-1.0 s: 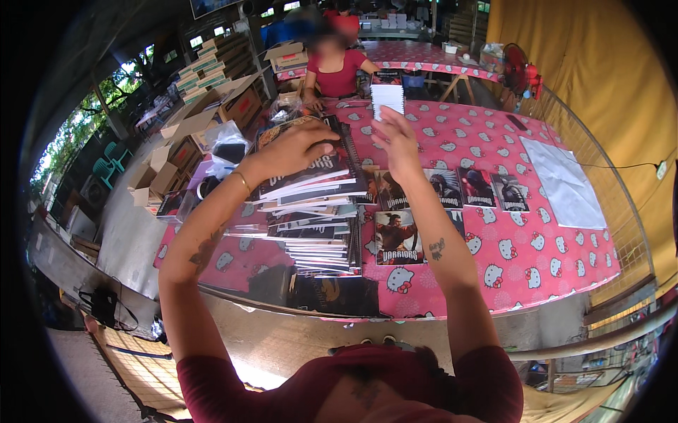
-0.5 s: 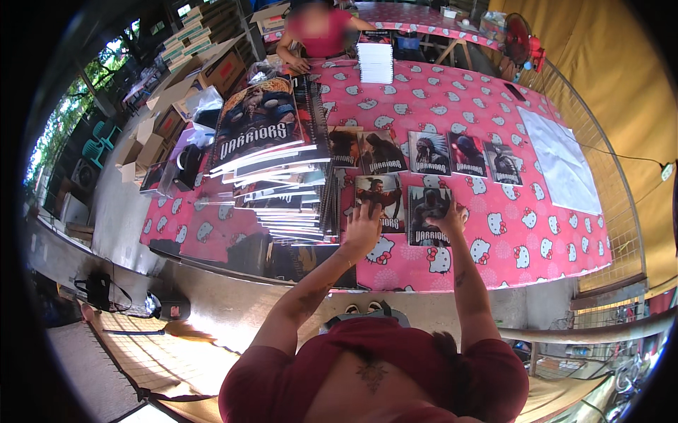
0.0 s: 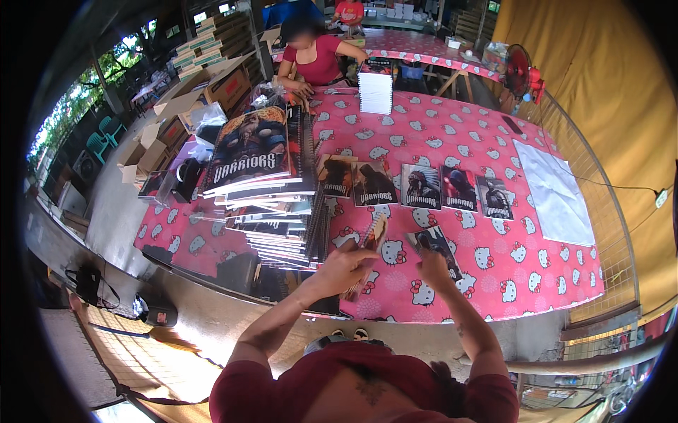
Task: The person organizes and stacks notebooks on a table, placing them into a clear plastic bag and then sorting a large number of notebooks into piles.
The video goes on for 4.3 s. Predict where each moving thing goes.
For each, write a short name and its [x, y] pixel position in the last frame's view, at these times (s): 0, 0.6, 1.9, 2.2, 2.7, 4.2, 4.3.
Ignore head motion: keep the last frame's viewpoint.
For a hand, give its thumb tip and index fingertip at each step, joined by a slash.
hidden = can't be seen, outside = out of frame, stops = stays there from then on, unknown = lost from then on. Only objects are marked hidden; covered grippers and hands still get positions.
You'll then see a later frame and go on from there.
Warriors notebook with archer cover: [368, 252] [254, 137] hidden hidden hidden hidden hidden
Warriors notebook with dark green cover: [435, 252] [268, 187] hidden hidden hidden hidden hidden
Warriors notebook with orange cover: [335, 176] [335, 176] [280, 153] hidden hidden hidden hidden
Warriors notebook with Spartan helmet cover: hidden hidden [244, 62] [270, 149] [223, 148] hidden hidden
Warriors notebook with brown hooded figure: [374, 184] [374, 184] [374, 184] [374, 184] [377, 185] [206, 145] [206, 145]
Warriors notebook with red and black cover: [459, 188] [459, 188] [459, 188] [459, 188] [459, 188] [416, 204] [421, 203]
left hand: [363, 270]/[372, 251] [219, 132]/[221, 115] [217, 66]/[205, 58] [217, 118]/[225, 109] [375, 194]/[364, 183] [406, 214]/[390, 201] [405, 213]/[390, 201]
right hand: [419, 260]/[420, 246] [339, 131]/[325, 117] [307, 115]/[277, 106] [380, 136]/[374, 123] [400, 200]/[401, 186] [477, 203]/[485, 190] [482, 206]/[487, 193]

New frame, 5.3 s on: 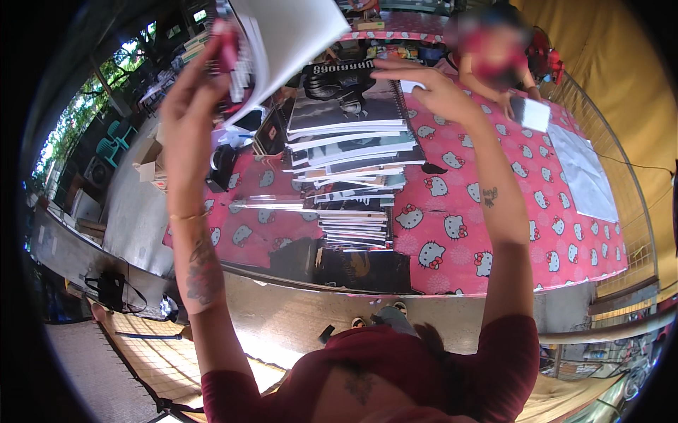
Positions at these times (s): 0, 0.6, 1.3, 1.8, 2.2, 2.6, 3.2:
Warriors notebook with red and black cover: [270, 48] [339, 90] hidden hidden hidden hidden hidden
bundle of spiral Warriors notebooks: [350, 137] [345, 122] [349, 52] [370, 79] [360, 115] [365, 45] [190, 117]
second Warriors notebook with grey cover: hidden hidden hidden [376, 154] [387, 189] [387, 189] hidden
left hand: [220, 76]/[214, 43] [274, 144]/[285, 87] [305, 117]/[304, 59] [321, 103]/[318, 57] [305, 138]/[320, 73] [331, 85]/[319, 45] [137, 118]/[138, 100]
right hand: [417, 90]/[376, 71] [415, 155]/[396, 85] [400, 26]/[405, 14] [448, 121]/[440, 63] [395, 119]/[393, 70] [393, 51]/[406, 30] unknown

